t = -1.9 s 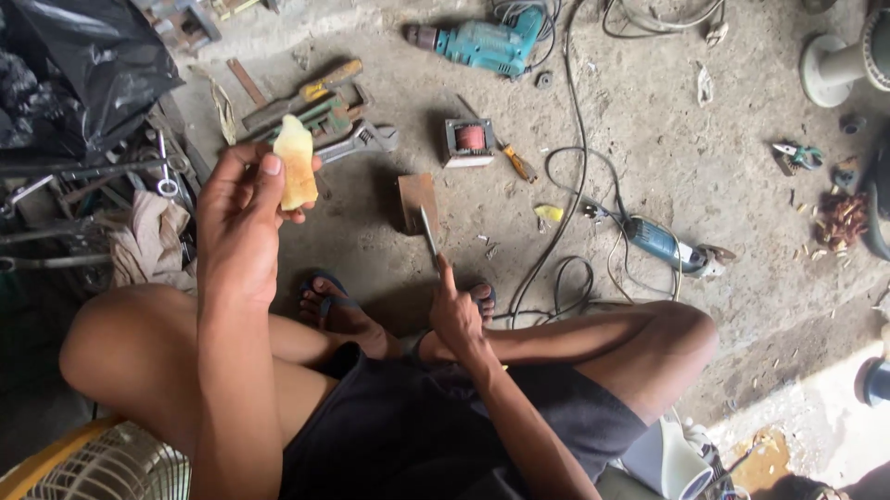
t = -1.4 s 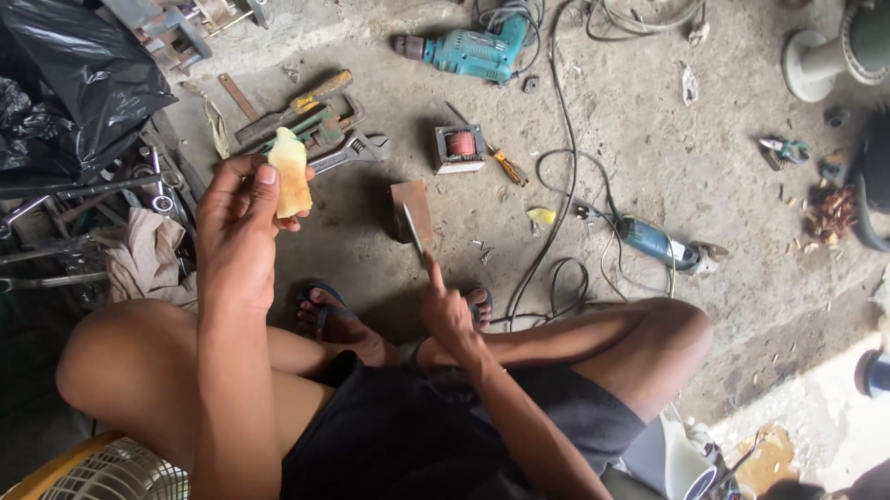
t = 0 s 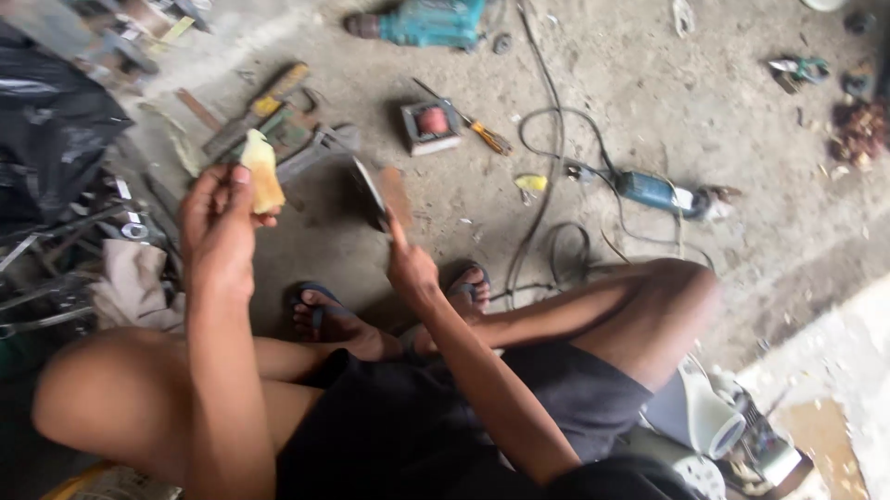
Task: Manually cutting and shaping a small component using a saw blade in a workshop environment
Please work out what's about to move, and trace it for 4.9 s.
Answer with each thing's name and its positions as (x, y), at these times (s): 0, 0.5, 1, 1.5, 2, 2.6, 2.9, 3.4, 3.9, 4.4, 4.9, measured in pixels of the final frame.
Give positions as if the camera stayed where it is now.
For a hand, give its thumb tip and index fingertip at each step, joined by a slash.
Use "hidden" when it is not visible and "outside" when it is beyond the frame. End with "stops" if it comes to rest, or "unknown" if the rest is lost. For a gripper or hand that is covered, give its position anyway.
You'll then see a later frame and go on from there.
wire brush with yellow handle: (382, 208) (493, 246) (498, 243) (503, 239) (500, 240) (491, 243) (492, 244) (485, 246) (480, 245) (489, 246) (488, 254)
pale yellow stained scrap: (261, 172) (415, 179) (414, 215) (399, 189) (427, 211) (396, 182) (427, 184) (442, 194) (424, 226) hidden hidden
left hand: (242, 170)/(250, 172) (406, 182)/(403, 181) (417, 235)/(415, 231) (397, 206)/(394, 195) (422, 226)/(425, 221) (412, 194)/(410, 194) (439, 184)/(435, 192) (437, 201)/(441, 197) (432, 228)/(432, 231) (405, 266)/(394, 208) (408, 281)/(416, 230)
right hand: (395, 245)/(390, 208) (487, 275)/(492, 243) (494, 266)/(501, 238) (498, 263)/(504, 236) (496, 263)/(502, 235) (486, 266)/(491, 240) (485, 270)/(490, 244) (480, 269)/(485, 245) (471, 267)/(489, 240) (486, 273)/(488, 270) (483, 280)/(483, 288)

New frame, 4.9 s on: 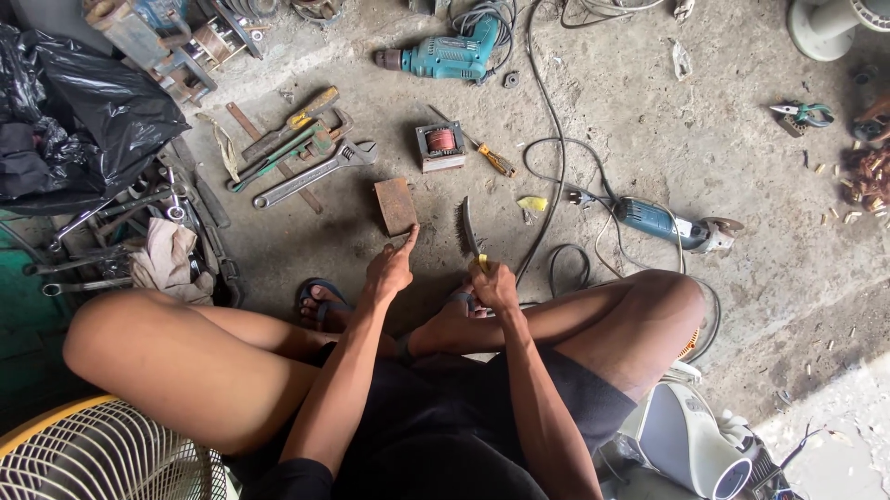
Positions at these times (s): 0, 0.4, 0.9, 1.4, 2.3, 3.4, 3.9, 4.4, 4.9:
wire brush with yellow handle: (474, 246) (478, 246) (474, 249) (432, 237) (407, 222) (403, 216) (393, 216) (401, 199) (414, 202)
left hand: (403, 270)/(412, 224) (395, 272)/(404, 227) (390, 266)/(396, 230) (325, 234)/(326, 214) (323, 224)/(324, 208) (327, 224)/(330, 208) (321, 225)/(323, 211) stops
right hand: (468, 268)/(470, 278) (471, 267)/(474, 283) (469, 270)/(474, 283) (436, 261)/(445, 263) (414, 248)/(430, 236) (425, 231)/(429, 219) (410, 232)/(422, 215) stops

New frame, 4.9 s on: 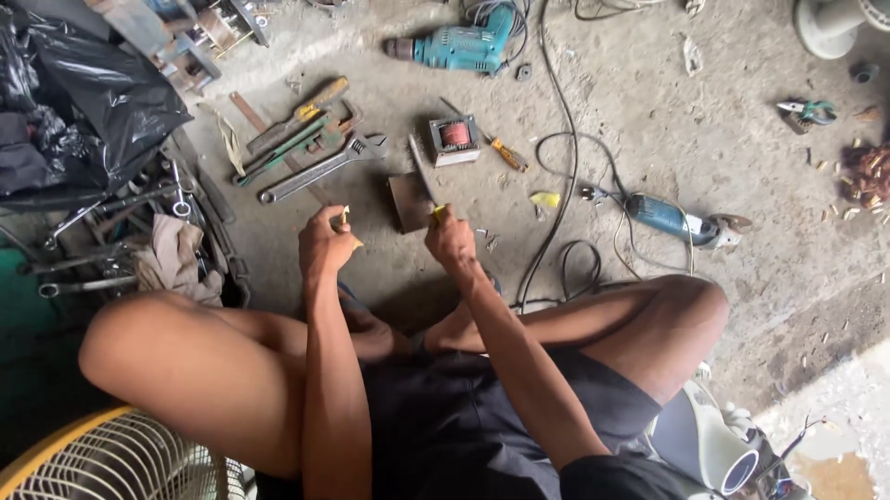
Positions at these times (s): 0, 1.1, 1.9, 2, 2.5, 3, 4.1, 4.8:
wire brush with yellow handle: (430, 192) (413, 217) (424, 245) (431, 260) (440, 247) (432, 227) (432, 216) (434, 246)
pale yellow stained scrap: (349, 226) (353, 219) (360, 219) (362, 218) (370, 215) (373, 218) (380, 221) (384, 221)
left hand: (344, 223)/(343, 207) (348, 219)/(347, 204) (355, 217)/(346, 200) (357, 217)/(349, 202) (360, 215)/(363, 210) (361, 213)/(364, 210) (368, 216)/(370, 212) (374, 221)/(379, 218)
right hand: (426, 223)/(441, 210) (419, 243)/(432, 241) (430, 274)/(444, 259) (435, 287)/(449, 270) (442, 274)/(457, 272) (437, 256)/(451, 249) (436, 245)/(448, 243) (438, 272)/(450, 269)

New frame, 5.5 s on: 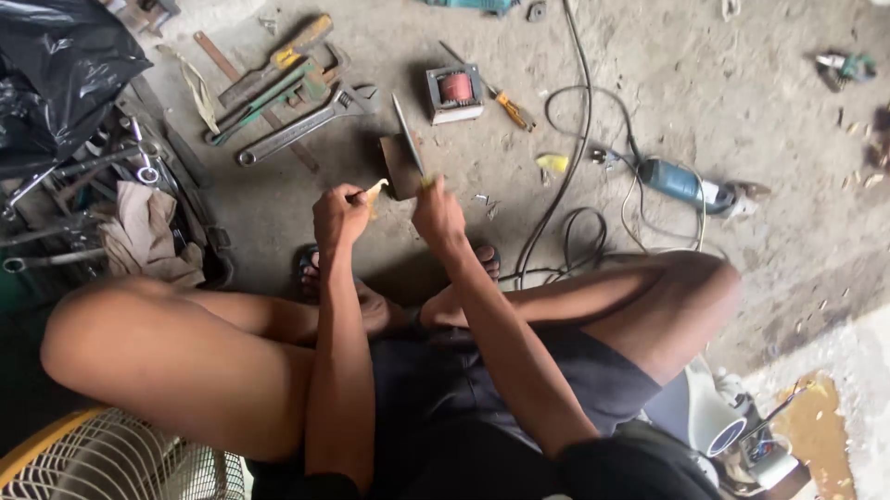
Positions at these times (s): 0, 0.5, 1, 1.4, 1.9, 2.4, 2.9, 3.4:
wire brush with yellow handle: (417, 158) (410, 193) (410, 206) (427, 225) (464, 207) (508, 229) (516, 222) (514, 222)
pale yellow stained scrap: (373, 194) (365, 195) (353, 202) (347, 197) (399, 168) (425, 175) (418, 150) (463, 199)
left hand: (362, 203)/(365, 200) (353, 196)/(355, 192) (341, 195)/(340, 194) (337, 196)/(337, 197) (391, 173)/(388, 165) (420, 190)/(416, 177) (408, 165)/(406, 159) (451, 212)/(457, 202)
right hand: (422, 204)/(436, 191) (417, 228)/(434, 214) (418, 236)/(434, 222) (431, 255)/(447, 245) (460, 232)/(472, 232) (505, 248)/(504, 263) (513, 243)/(507, 259) (510, 242)/(504, 254)

